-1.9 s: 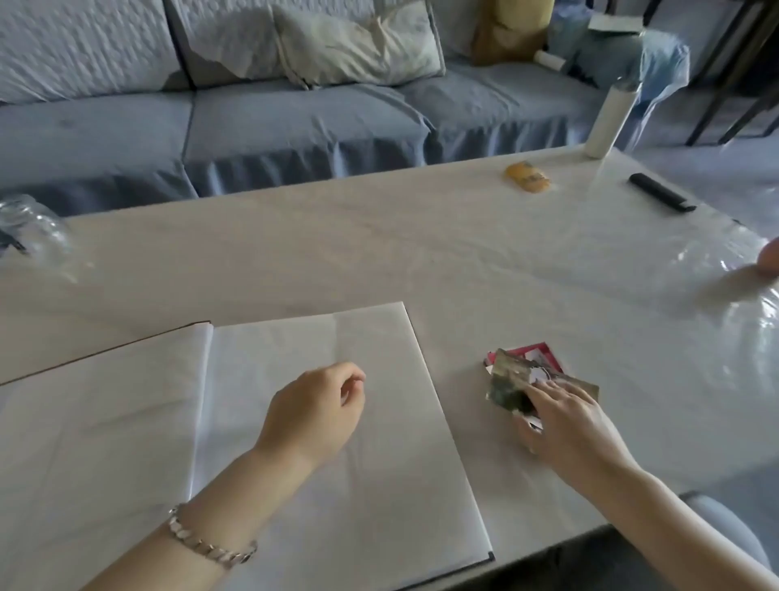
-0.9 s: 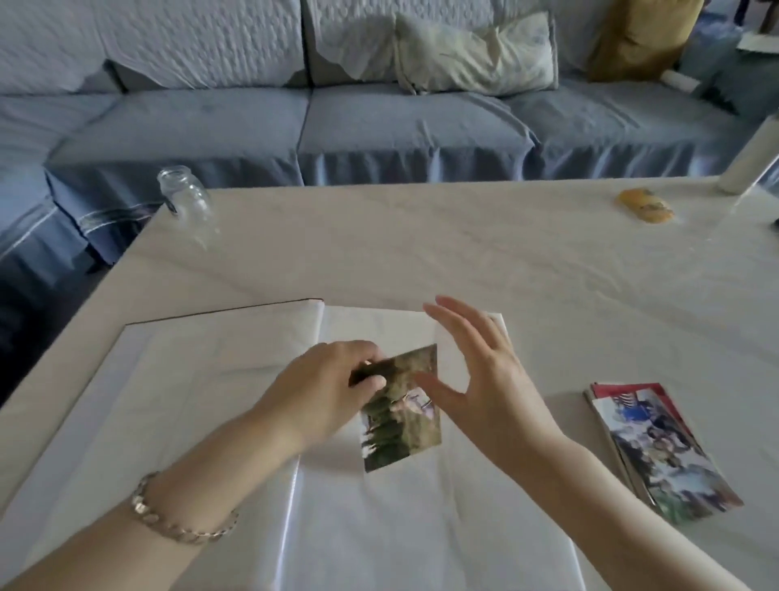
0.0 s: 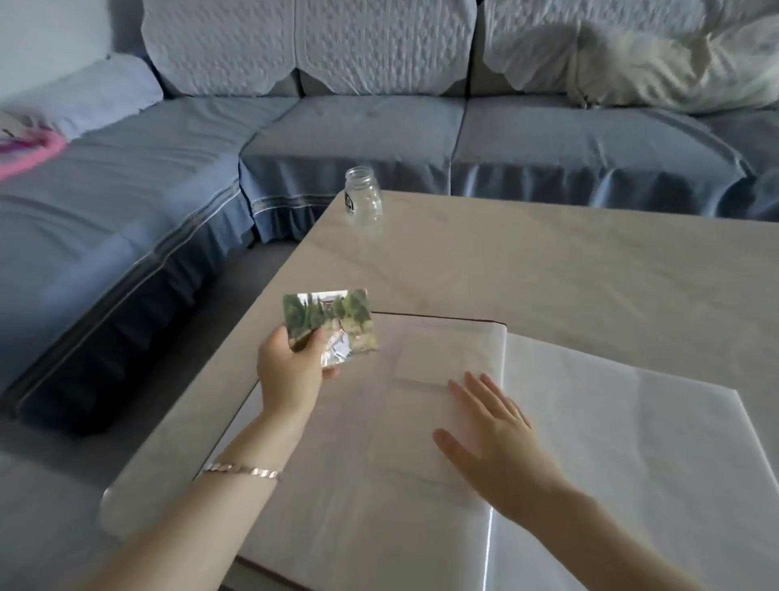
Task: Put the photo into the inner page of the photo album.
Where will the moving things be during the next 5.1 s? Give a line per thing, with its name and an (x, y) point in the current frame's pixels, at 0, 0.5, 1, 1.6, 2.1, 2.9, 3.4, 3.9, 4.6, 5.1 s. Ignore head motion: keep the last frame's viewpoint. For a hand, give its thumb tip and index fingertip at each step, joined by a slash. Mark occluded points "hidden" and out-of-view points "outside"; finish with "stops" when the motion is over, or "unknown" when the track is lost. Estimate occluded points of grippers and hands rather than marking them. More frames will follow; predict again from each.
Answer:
photo of person in green landscape: (331, 325) (354, 348) (413, 350) (415, 349) (420, 338) (442, 347) (451, 348) (449, 350) (458, 355) (458, 355)
left hand: (321, 333)/(320, 334) (339, 352)/(342, 349) (398, 328)/(397, 339) (402, 349)/(379, 334) (408, 337)/(387, 317) (402, 335)/(394, 322) (408, 326)/(401, 324) (400, 324)/(393, 329) (468, 370)/(464, 330) (608, 396)/(596, 395)
right hand: (437, 429)/(445, 361) (432, 437)/(447, 406) (433, 441)/(447, 409) (458, 363)/(470, 327) (462, 362)/(464, 337) (487, 350)/(480, 324) (509, 352)/(487, 331) (495, 358)/(482, 332) (493, 388)/(489, 348) outside

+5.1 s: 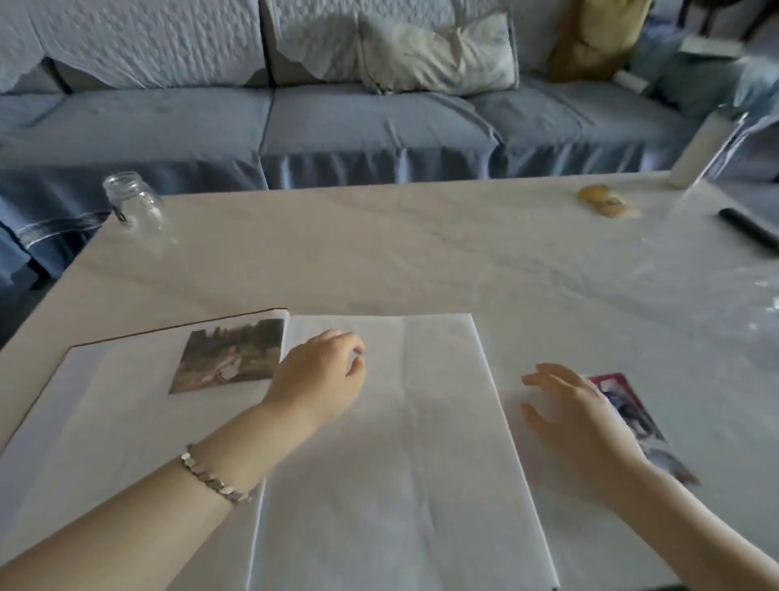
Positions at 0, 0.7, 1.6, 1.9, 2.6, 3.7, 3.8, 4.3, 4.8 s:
group photo of children: (639, 429) (603, 403) (254, 390) (145, 405) (97, 460) (180, 436) (182, 435) (190, 431) (205, 432)
left hand: (362, 349)/(362, 350) (422, 388)/(438, 400) (241, 365)/(202, 331) (134, 408)/(129, 398) (71, 469)/(72, 458) (167, 439)/(125, 414) (164, 438)/(127, 417) (144, 420)/(138, 409) (143, 421)/(138, 411)
right hand: (525, 405)/(521, 376) (608, 408)/(595, 419) (298, 357)/(293, 365) (239, 381)/(231, 379) (241, 437)/(248, 387) (245, 427)/(246, 387) (247, 426)/(246, 387) (265, 399)/(254, 379) (266, 389)/(260, 368)

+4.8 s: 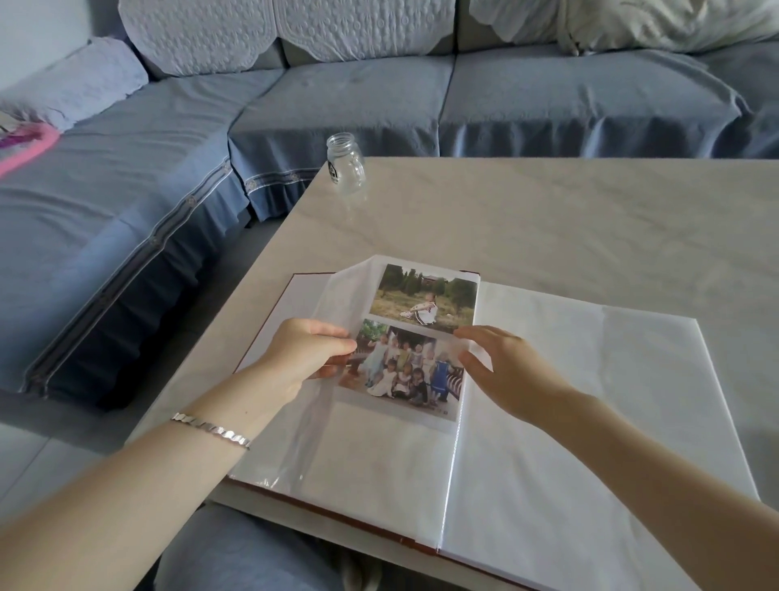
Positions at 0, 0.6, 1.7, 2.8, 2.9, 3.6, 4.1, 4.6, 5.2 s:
red-backdrop photo of people in white: hidden hidden hidden outside outside (698, 383) (436, 284) (349, 288) (355, 284)
left hand: (356, 345)/(351, 336) (357, 349)/(350, 347) (350, 346)/(349, 343) (586, 375)/(591, 382) (607, 385)/(618, 398) (583, 365)/(586, 365) (369, 298)/(348, 272) (344, 321)/(331, 296) (335, 318)/(324, 296)
right hand: (458, 345)/(449, 324) (463, 346)/(451, 329) (459, 354)/(448, 332) outside outside (623, 380)/(617, 336) (467, 292)/(466, 307) (395, 294)/(396, 315) (399, 296)/(398, 317)

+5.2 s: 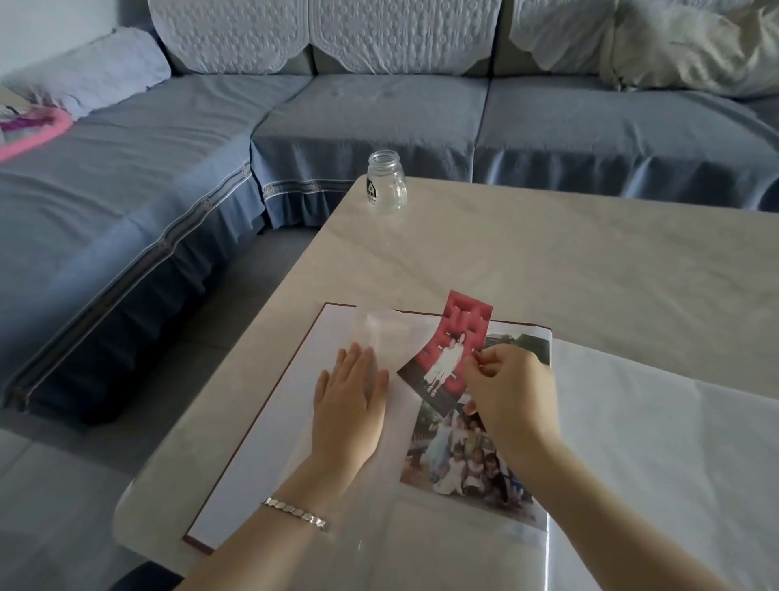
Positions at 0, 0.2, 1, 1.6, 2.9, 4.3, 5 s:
red-backdrop photo of people in white: (447, 356) (428, 373) (432, 373) (423, 368) (375, 357) stops
white-bordered crowd photo: hidden hidden hidden hidden hidden outside (402, 439)
left hand: (381, 367)/(366, 337) (379, 366)/(365, 336) (379, 366)/(363, 331) (386, 369)/(368, 336) (400, 377)/(388, 340) (737, 506)/(761, 515) (350, 427)/(360, 425)
right hand: (466, 353)/(464, 378) (451, 374)/(449, 398) (445, 391)/(446, 400) (442, 382)/(444, 390) (421, 375)/(415, 381) outside (512, 516)/(501, 428)

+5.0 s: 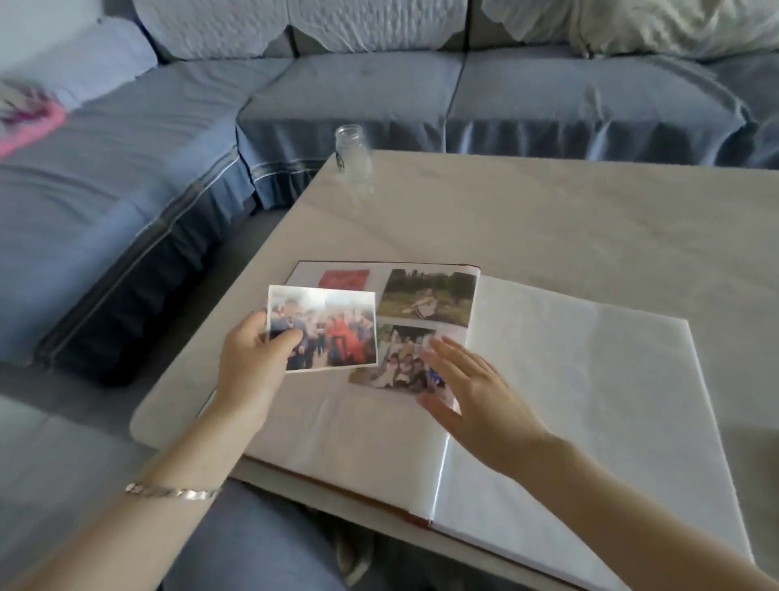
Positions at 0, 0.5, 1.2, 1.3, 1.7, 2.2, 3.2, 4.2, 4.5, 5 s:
white-bordered crowd photo: (323, 328) (276, 383) (283, 426) (304, 427) (333, 436) (343, 442) (361, 444) (367, 446) (369, 449) (388, 445)
left hand: (296, 333)/(299, 327) (253, 388)/(259, 372) (267, 422)/(284, 408) (281, 424)/(296, 409) (327, 409)/(314, 385) (329, 419)/(322, 412) (321, 408)/(312, 413) (325, 415)/(317, 384) (326, 414)/(321, 394) (435, 357)/(441, 350)
right hand: (410, 385)/(410, 330) (386, 391)/(393, 346) (393, 392)/(395, 347) (390, 391)/(394, 348) (407, 388)/(398, 353) (408, 388)/(399, 354) (413, 379)/(401, 354) (415, 379)/(402, 353) (414, 380)/(401, 352) (497, 413)/(479, 390)

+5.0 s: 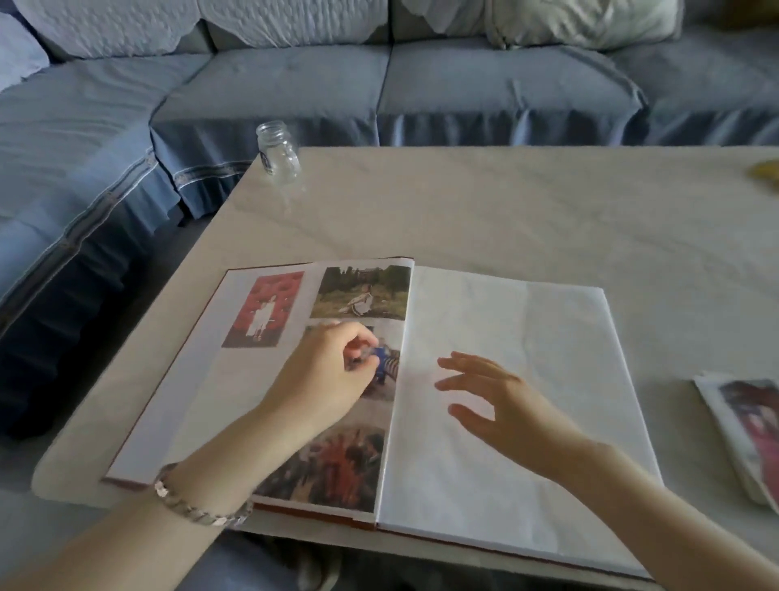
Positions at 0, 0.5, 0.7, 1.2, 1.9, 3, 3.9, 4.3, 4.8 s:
white-bordered photo of couple in red: (752, 426) outside outside outside (608, 333) (280, 423) (237, 427) (247, 420) (244, 411)
left hand: (381, 351)/(386, 344) (564, 373)/(578, 383) (561, 374)/(582, 383) (605, 378)/(625, 389) (544, 331)/(557, 344) (263, 405)/(257, 375) (247, 416)/(237, 414) (254, 409)/(252, 391) (292, 407)/(278, 364)
right hand: (449, 399)/(429, 379) (740, 441)/(762, 412) (744, 493)/(771, 484) (756, 453)/(735, 421) (547, 371)/(545, 347) (311, 373)/(301, 373) (271, 376)/(257, 385) (303, 372)/(300, 338) (301, 374)/(293, 353)

